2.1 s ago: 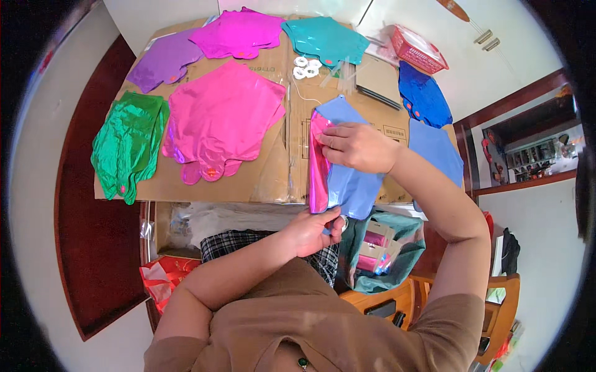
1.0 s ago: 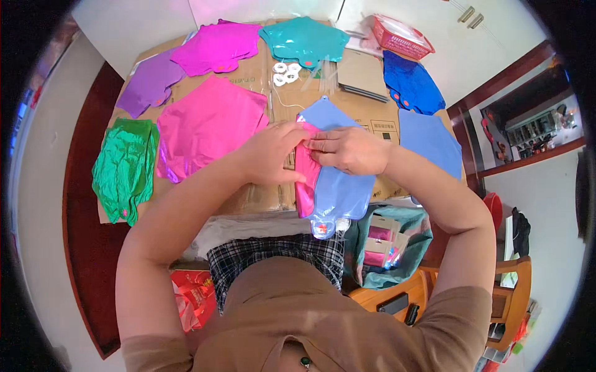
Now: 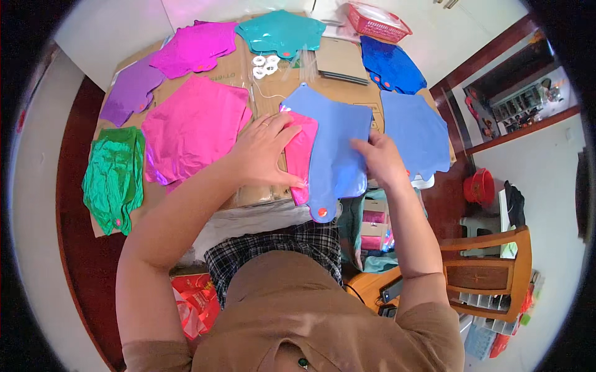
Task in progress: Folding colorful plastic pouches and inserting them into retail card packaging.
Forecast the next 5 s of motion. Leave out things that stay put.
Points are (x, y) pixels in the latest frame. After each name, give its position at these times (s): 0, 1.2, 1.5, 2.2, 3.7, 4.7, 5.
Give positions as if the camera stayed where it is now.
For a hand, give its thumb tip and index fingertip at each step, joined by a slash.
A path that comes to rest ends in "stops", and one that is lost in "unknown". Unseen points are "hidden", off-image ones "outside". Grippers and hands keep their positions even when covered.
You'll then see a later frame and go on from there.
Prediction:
pink and blue foil balloon bundle: (326, 151) (309, 147) (308, 146) (308, 149) (326, 149) (306, 148) (307, 149)
left hand: (298, 182)/(299, 127) (295, 180)/(299, 119) (296, 181)/(299, 121) (296, 180)/(296, 120) (297, 181)/(299, 120) (300, 180)/(292, 107) (298, 180)/(296, 111)
right hand: (350, 139)/(350, 139) (306, 191)/(324, 155) (323, 199)/(324, 173) (301, 146)/(306, 117) (352, 151)/(352, 139) (316, 140)/(315, 129) (314, 153)/(312, 128)

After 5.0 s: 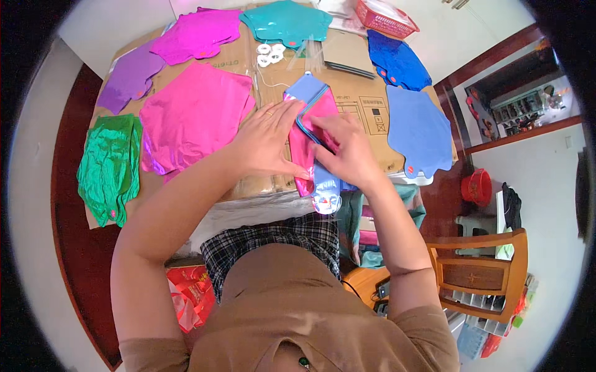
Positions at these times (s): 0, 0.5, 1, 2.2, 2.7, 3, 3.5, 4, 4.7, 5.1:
pink and blue foil balloon bundle: (312, 141) (311, 141) (311, 139) (316, 143) (315, 142) (316, 142) (316, 150) (335, 193) (319, 223) (319, 198)
left hand: (301, 172)/(302, 101) (299, 171)/(302, 103) (299, 172)/(301, 110) (301, 174)/(300, 110) (301, 174)/(300, 108) (300, 174)/(302, 108) (307, 158)/(314, 148) (315, 188)/(329, 181) (315, 196)/(321, 160) (295, 172)/(300, 161)
right hand: (319, 145)/(317, 119) (307, 146)/(302, 124) (305, 150)/(301, 128) (326, 130)/(327, 136) (323, 138)/(327, 138) (324, 134)/(329, 140) (332, 147)/(327, 148) (347, 188)/(337, 185) (358, 202)/(341, 180) (345, 198)/(339, 176)

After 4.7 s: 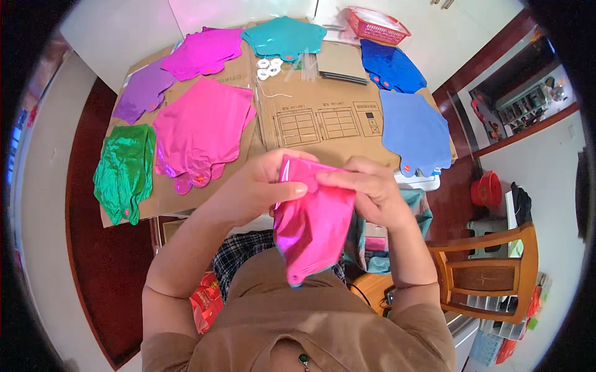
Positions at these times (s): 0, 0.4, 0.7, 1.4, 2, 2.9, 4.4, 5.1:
pink and blue foil balloon bundle: (312, 214) (314, 194) (305, 199) (305, 229) (322, 183) (404, 115) (300, 182) (289, 171)
brown retail card with blue barcode strip: (341, 60) (341, 60) (341, 60) (341, 60) (341, 60) (341, 60) (292, 164) (291, 163)
left hand: (305, 187)/(312, 158) (291, 171)/(297, 162) (288, 197)/(295, 197) (279, 200)/(293, 198) (297, 197)/(304, 183) (343, 78)/(339, 76) (303, 206)/(307, 197) (295, 196)/(296, 187)
right hand: (350, 195)/(330, 173) (338, 193)/(331, 172) (321, 211)/(313, 207) (343, 225)/(326, 208) (328, 199)/(325, 190) (409, 124)/(403, 120) (308, 186)/(310, 184) (292, 213)/(265, 186)

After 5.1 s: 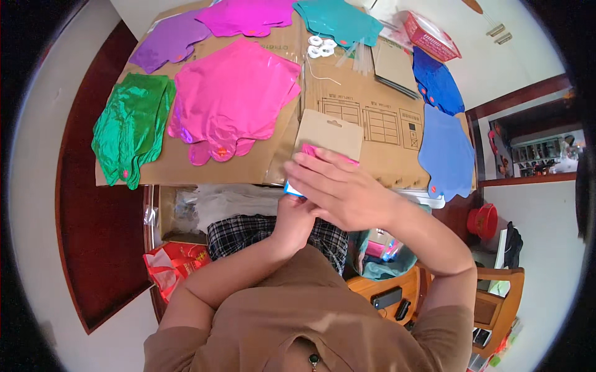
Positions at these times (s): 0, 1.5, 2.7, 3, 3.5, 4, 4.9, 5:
pink and blue foil balloon bundle: (324, 166) (318, 165) (327, 176) (324, 182) (324, 183) (325, 182) (321, 191) (322, 189)
brown retail card with blue barcode strip: (324, 155) (322, 158) (328, 163) (327, 170) (328, 172) (329, 170) (318, 173) (319, 172)
small white ribbon coil: (314, 51) (314, 51) (346, 65) (370, 89) (350, 130) (350, 125) hidden hidden
left hand: (322, 192)/(324, 183) (323, 190)/(328, 185) (324, 198)/(329, 191) (321, 206)/(326, 198) (321, 204)/(325, 197) (321, 204)/(325, 196) (316, 207)/(323, 202) (316, 207)/(322, 201)
right hand: (319, 212)/(298, 177) (319, 211)/(309, 153) (345, 61)/(348, 62) (368, 90)/(367, 89) (374, 125)/(367, 107) (352, 126)/(356, 122) (334, 192)/(329, 196) (331, 190)/(327, 195)

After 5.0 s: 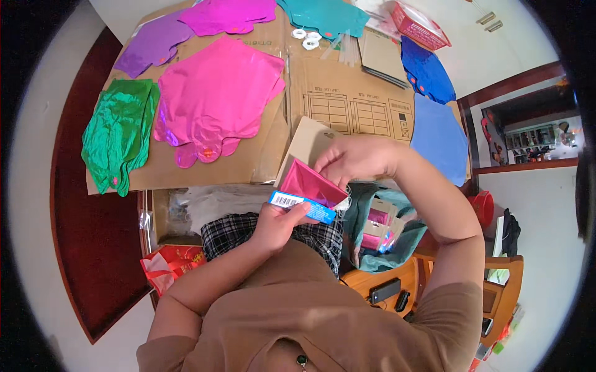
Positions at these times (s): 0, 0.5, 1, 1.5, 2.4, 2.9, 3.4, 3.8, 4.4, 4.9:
pink and blue foil balloon bundle: (312, 185) (309, 178) (299, 172) (309, 171) (295, 175) (297, 175) (297, 183) (298, 190) (298, 215) (312, 201)
brown retail card with blue barcode strip: (308, 167) (310, 167) (307, 160) (309, 161) (310, 164) (309, 164) (302, 169) (305, 177) (308, 202) (315, 188)
clear plastic sleeve: hidden hidden hidden hidden hidden hidden (379, 15) (373, 11) (327, 100) (329, 103)
left hand: (307, 203)/(313, 197) (307, 198)/(311, 195) (301, 189)/(306, 180) (306, 194)/(311, 183) (305, 196)/(309, 185) (298, 192)/(304, 188) (291, 200)/(291, 201) (291, 205)/(292, 202) (288, 230)/(289, 222) (306, 221)/(314, 213)
right hand: (320, 186)/(317, 191) (314, 179)/(312, 159) (301, 198)/(283, 154) (319, 164)/(311, 149) (303, 190)/(279, 149) (295, 184)/(279, 143) (384, 25)/(393, 22) (380, 28)/(385, 29) (347, 107)/(353, 110) (343, 226)/(330, 229)

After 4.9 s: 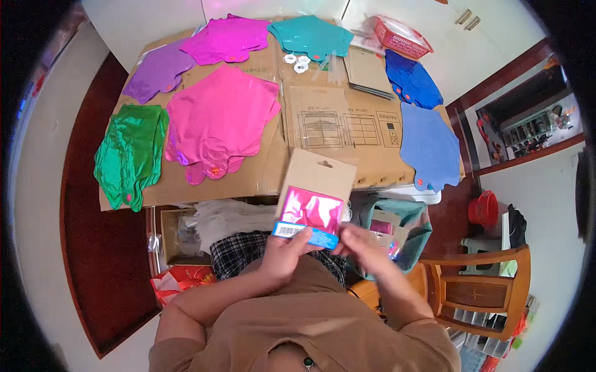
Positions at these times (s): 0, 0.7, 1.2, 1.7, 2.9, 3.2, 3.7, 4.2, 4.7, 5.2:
pink and blue foil balloon bundle: (312, 210) (359, 223) (336, 204) (334, 196) (312, 224) (313, 225) (304, 223) (314, 221) (328, 202) (326, 199)
brown retail card with blue barcode strip: (314, 198) (352, 214) (329, 197) (331, 189) (307, 216) (307, 217) (300, 215) (308, 214) (323, 195) (321, 192)
clear plastic sleeve: (319, 116) (319, 116) (327, 122) (328, 131) (301, 169) (301, 170) (296, 170) (302, 169) (318, 149) (320, 146)
left hand: (308, 228)/(315, 221) (307, 163)/(307, 150) (306, 148)/(300, 146) (298, 156)/(301, 151) (292, 213)/(295, 203) (296, 217)/(298, 207) (287, 219)/(289, 206) (281, 218)/(280, 208) (297, 193)/(304, 180) (300, 188)/(301, 182)
right hand: (342, 230)/(331, 235) (369, 226)/(358, 222) (349, 203)/(337, 207) (343, 200)/(336, 203) (318, 230)/(316, 216) (320, 227)/(316, 218) (311, 227)/(309, 216) (321, 225)/(318, 211) (335, 210)/(333, 196) (331, 205)/(331, 193)

